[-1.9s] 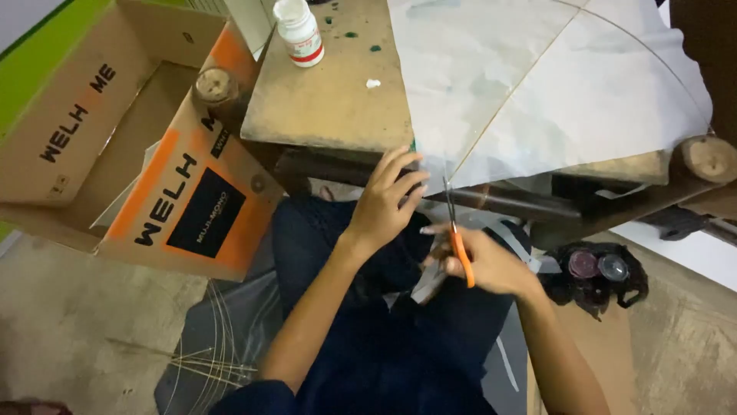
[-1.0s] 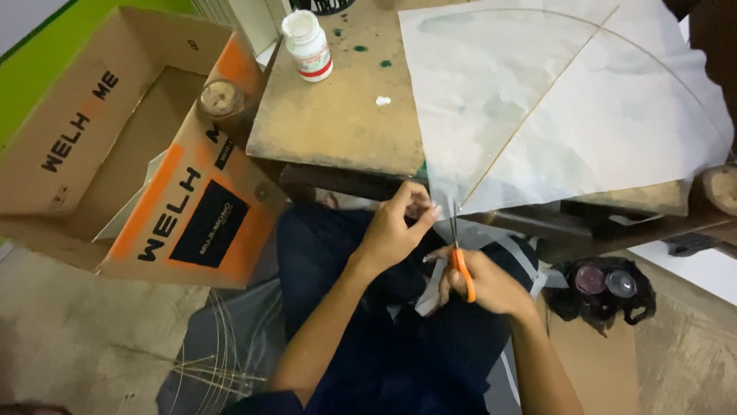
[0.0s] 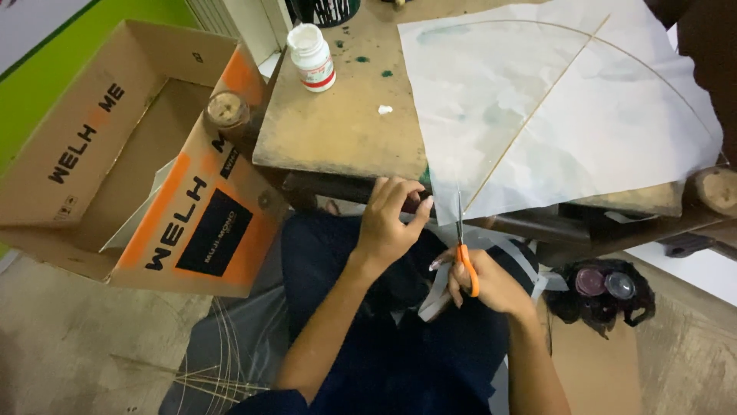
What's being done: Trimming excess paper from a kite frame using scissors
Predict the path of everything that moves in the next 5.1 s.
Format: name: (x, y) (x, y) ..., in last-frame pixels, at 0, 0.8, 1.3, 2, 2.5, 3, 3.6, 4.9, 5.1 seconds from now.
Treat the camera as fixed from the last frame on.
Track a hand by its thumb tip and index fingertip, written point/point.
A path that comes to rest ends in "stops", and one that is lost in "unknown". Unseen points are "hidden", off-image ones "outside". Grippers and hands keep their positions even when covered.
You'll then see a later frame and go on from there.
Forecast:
left hand: (432, 199)/(424, 193) (450, 205)/(439, 148) (447, 210)/(438, 150) (447, 207)/(437, 151) (447, 206)/(435, 148) (447, 206)/(434, 148) (424, 207)/(415, 202) (441, 222)/(441, 231) (441, 222)/(441, 231)
right hand: (458, 262)/(441, 273) (455, 256)/(435, 268) (453, 260)/(440, 276) (457, 265)/(441, 280) (457, 260)/(440, 274) (450, 261)/(456, 295) (455, 266)/(441, 278) (451, 261)/(447, 289) (450, 263)/(450, 291)

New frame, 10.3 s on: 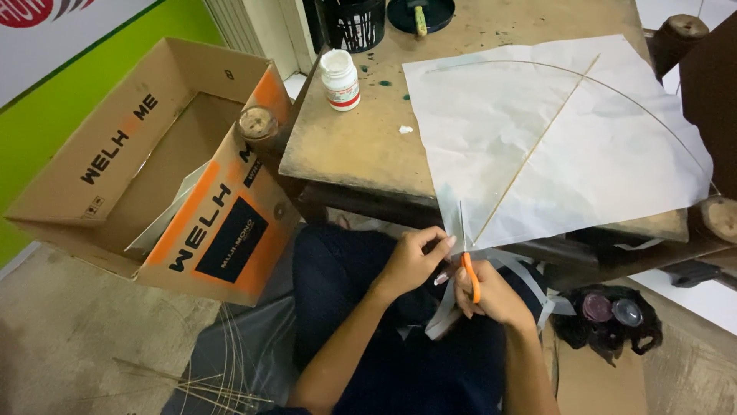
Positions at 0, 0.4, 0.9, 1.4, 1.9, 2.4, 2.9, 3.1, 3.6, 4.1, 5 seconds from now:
orange-handled scissors: (465, 252) (464, 252) (465, 250) (462, 249) (458, 249) (461, 247) (483, 274) (507, 304) (582, 228) (589, 160) (631, 141)
white paper kite with bamboo frame: (548, 137) (547, 138) (547, 141) (544, 143) (542, 143) (543, 145) (551, 150) (566, 150) (577, 120) (573, 112) (565, 101)
left hand: (453, 242)/(450, 254) (453, 244)/(447, 257) (445, 237)/(442, 249) (447, 233)/(444, 245) (445, 236)/(442, 249) (445, 239)/(440, 252) (438, 192)/(437, 191) (470, 158)/(475, 151) (483, 102)/(497, 83) (491, 79)/(501, 68) (456, 74)/(461, 69)
right hand: (457, 264)/(469, 306) (450, 265)/(467, 304) (452, 258)/(467, 297) (452, 258)/(466, 302) (447, 265)/(464, 303) (450, 264)/(462, 292) (480, 308)/(488, 314) (507, 329)/(490, 332) (581, 237)/(525, 234) (568, 168)/(535, 177) (614, 143)/(578, 142)

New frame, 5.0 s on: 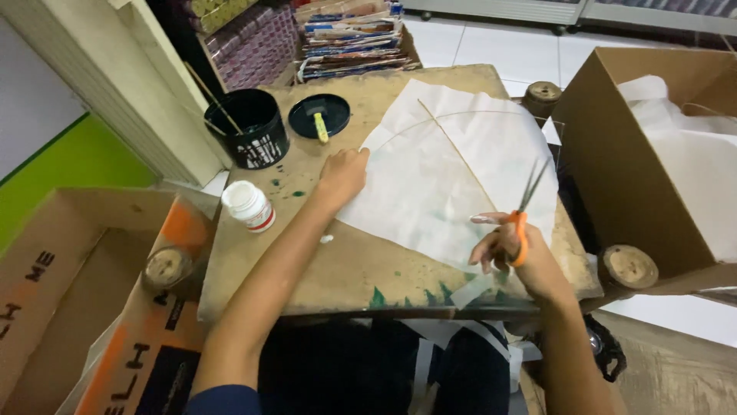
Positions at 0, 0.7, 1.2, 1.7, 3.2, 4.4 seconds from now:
orange-handled scissors: (519, 213) (531, 242) (558, 256) (519, 243) (548, 244) (574, 335)
white paper kite with bamboo frame: (461, 171) (458, 200) (472, 218) (461, 219) (462, 201) (430, 206)
left hand: (358, 165)/(362, 159) (380, 235)/(380, 205) (420, 259)/(420, 240) (391, 206)/(392, 207) (435, 229)/(438, 237) (436, 259)/(440, 259)
right hand: (506, 222)/(479, 217) (521, 248)/(483, 244) (549, 261)/(503, 260) (507, 251)/(476, 246) (539, 259)/(497, 245) (566, 351)/(515, 324)

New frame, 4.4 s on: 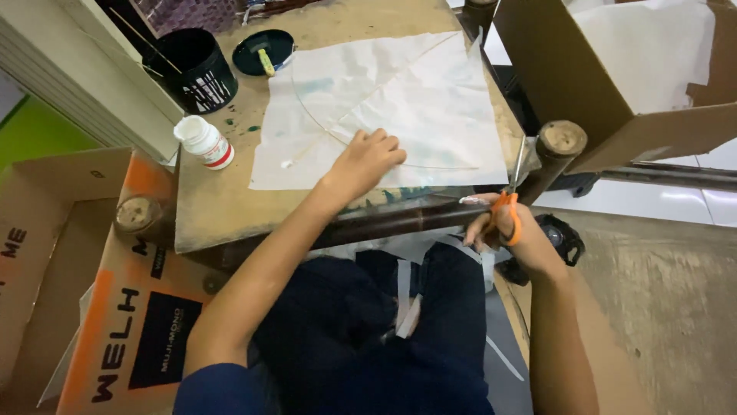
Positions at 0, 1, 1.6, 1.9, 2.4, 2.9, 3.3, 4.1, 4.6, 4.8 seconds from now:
orange-handled scissors: (511, 194) (486, 220) (483, 207) stops
left hand: (392, 162)/(396, 161) (460, 168)/(467, 149) (460, 168)/(469, 150) (461, 168)/(470, 151) (455, 160)/(463, 148) (463, 168)/(466, 159) stops
right hand: (502, 204)/(466, 202) (487, 229)/(458, 240) (475, 215)/(459, 237) (474, 215)/(461, 240) (477, 212)/(462, 238) (478, 210)/(461, 237) (479, 214)/(460, 237) (479, 216)/(462, 240) (480, 214)/(465, 242) (479, 211)/(474, 251)

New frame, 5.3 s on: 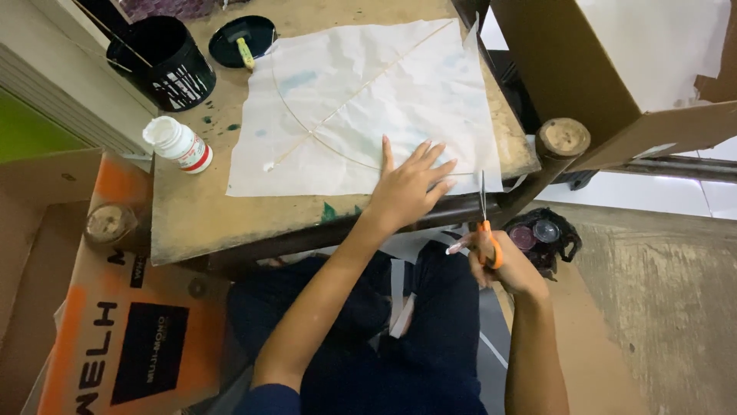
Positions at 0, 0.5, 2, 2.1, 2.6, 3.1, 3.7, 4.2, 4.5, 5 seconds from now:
orange-handled scissors: (485, 221) (476, 248) (472, 233) (472, 233) (474, 235) (471, 247) stops
white paper kite with bamboo frame: (364, 112) (363, 119) (366, 120) (365, 122) stops
left hand: (451, 183)/(457, 165) (446, 194)/(451, 178) (445, 199)/(456, 178) (445, 199)/(457, 178) (445, 207)/(457, 185) (449, 195)/(454, 177) stops
right hand: (484, 225)/(456, 252) (475, 261)/(443, 270) (467, 242)/(440, 258) (466, 241)/(440, 256) (468, 245)/(443, 260) (469, 261)/(442, 269) (467, 256)/(441, 269) (459, 262)/(443, 272) stops

